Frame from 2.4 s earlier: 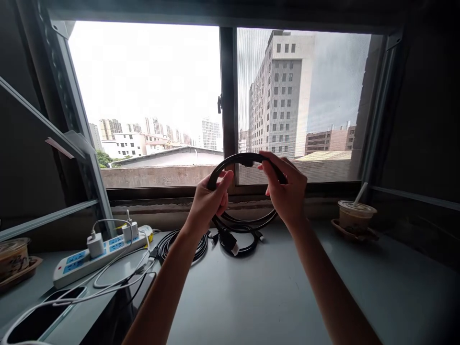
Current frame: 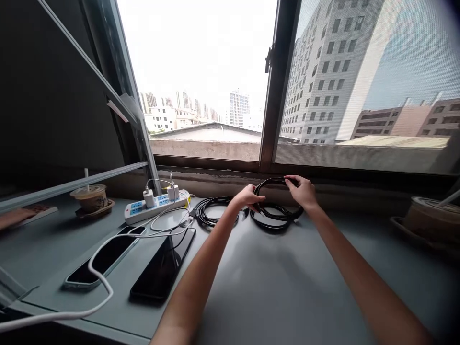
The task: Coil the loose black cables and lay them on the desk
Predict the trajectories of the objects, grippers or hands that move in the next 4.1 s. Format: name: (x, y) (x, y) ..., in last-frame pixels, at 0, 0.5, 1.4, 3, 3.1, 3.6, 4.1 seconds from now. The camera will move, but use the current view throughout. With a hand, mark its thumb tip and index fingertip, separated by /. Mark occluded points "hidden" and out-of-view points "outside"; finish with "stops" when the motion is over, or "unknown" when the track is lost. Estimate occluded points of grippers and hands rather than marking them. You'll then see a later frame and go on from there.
coiled black cable: (277, 199) (279, 203) (270, 210) (271, 213) (272, 212) (270, 213) (272, 209)
left hand: (265, 197)/(261, 192) (268, 207)/(258, 200) (256, 209)/(255, 203) unknown
right hand: (285, 180)/(284, 179) (286, 183)/(282, 181) (282, 202)/(284, 198) (282, 206)/(285, 206) (282, 207)/(285, 206) (281, 204)/(284, 203) (283, 200)/(286, 200)

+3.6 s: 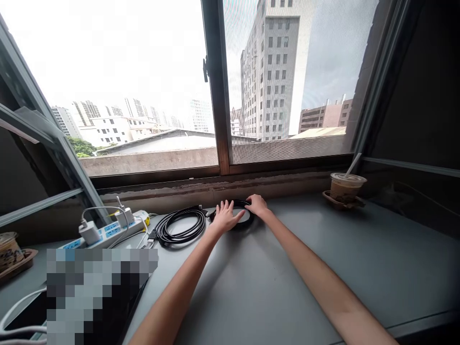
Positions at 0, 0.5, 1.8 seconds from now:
left hand: (243, 212)/(231, 202) (252, 220)/(232, 201) (243, 229)/(244, 224)

